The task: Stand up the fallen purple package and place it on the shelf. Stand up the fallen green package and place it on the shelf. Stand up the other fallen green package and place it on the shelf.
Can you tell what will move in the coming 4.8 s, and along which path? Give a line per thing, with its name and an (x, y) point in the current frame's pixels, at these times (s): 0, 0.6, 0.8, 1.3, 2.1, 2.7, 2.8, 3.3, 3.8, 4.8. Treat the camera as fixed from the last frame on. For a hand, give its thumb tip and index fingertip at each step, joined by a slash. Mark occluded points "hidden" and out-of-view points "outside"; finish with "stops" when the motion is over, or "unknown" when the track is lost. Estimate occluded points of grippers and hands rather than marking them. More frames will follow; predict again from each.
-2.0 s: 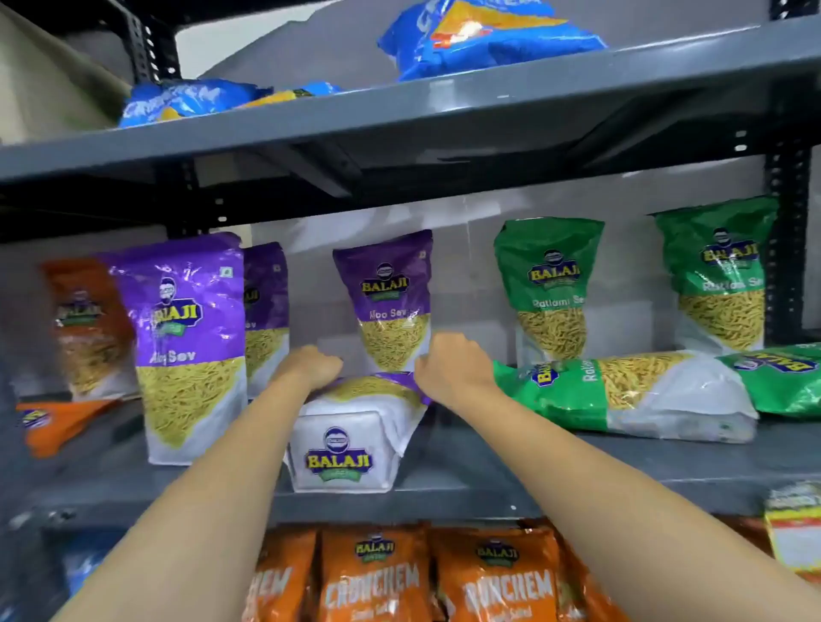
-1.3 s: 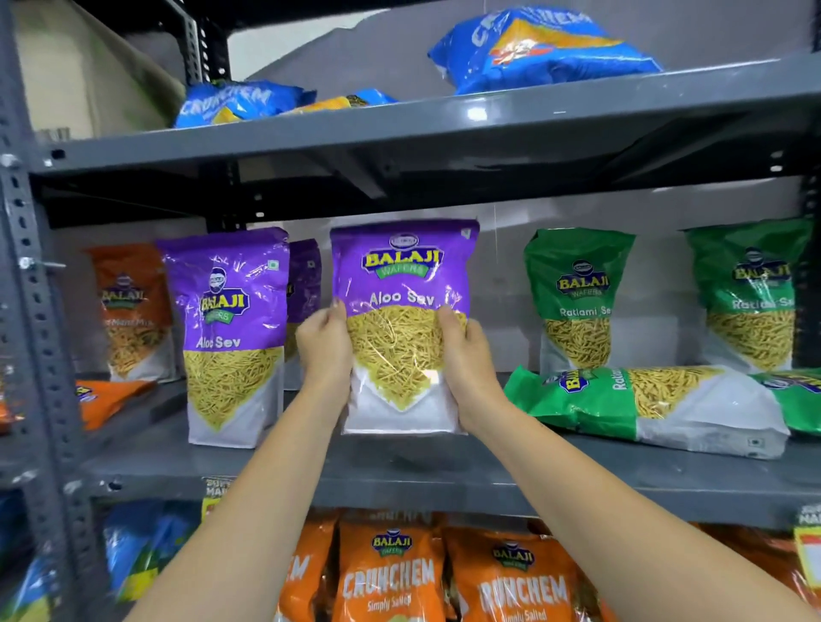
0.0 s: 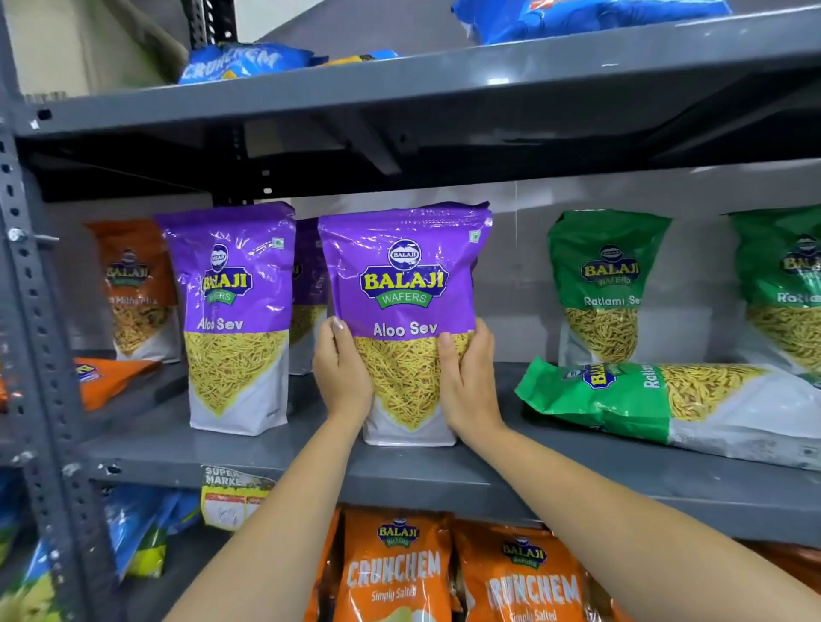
purple Aloo Sev package: (405, 326) (387, 325) stops
green Ratlami Sev package: (680, 405) (680, 405) (687, 404) (656, 379) (684, 303) (606, 318) (605, 318) (606, 317) (599, 317) (599, 317)
left hand: (336, 321)/(355, 332) (663, 432)/(629, 457) (665, 402)/(643, 449) (596, 312)/(571, 340) (568, 269)/(603, 280) (525, 294)/(538, 285) (526, 294)/(537, 285) (524, 295)/(550, 313) outside/(819, 435) (807, 325)/outside
right hand: (444, 332)/(453, 321) (648, 317)/(657, 326) (633, 357)/(647, 360) (631, 327)/(629, 363) (716, 305)/(726, 318) (632, 334)/(648, 339) (634, 333)/(648, 337) (648, 333)/(655, 325) outside outside

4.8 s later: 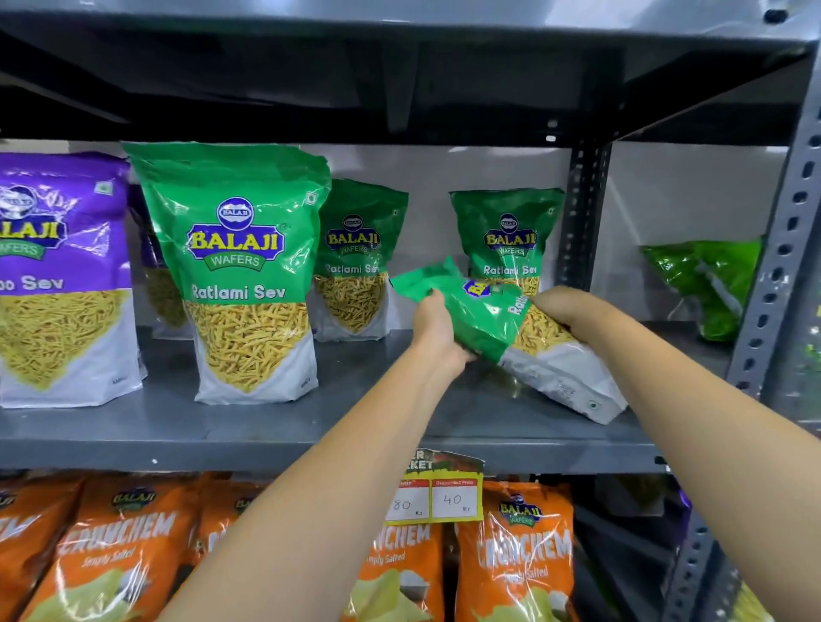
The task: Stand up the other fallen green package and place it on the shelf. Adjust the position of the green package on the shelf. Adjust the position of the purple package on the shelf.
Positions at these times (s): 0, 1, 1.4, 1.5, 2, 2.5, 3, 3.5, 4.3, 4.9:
green Ratlami Sev package: (240, 276) (240, 276) (240, 276) (240, 276) (240, 276) (240, 276) (240, 276) (252, 279) (314, 280) (305, 279)
green Ratlami Sev package: (520, 337) (466, 286) (474, 282) (476, 279) (480, 280) (533, 282) (552, 284) stops
left hand: (435, 289)/(470, 293) (416, 170)/(432, 207) (413, 191)/(427, 199) (411, 228)/(406, 226) (472, 409)/(418, 302) (521, 408)/(473, 303) (320, 307)/(302, 254) (217, 336)/(217, 321) (275, 372)/(259, 317) outside
right hand: (531, 299)/(526, 319) (526, 305)/(507, 312) (530, 301)/(507, 313) (531, 291)/(520, 298) (486, 406)/(494, 335) (541, 410)/(547, 339) (506, 316)/(603, 232) (225, 380)/(305, 324) (309, 389)/(354, 339) (104, 351)/(145, 307)

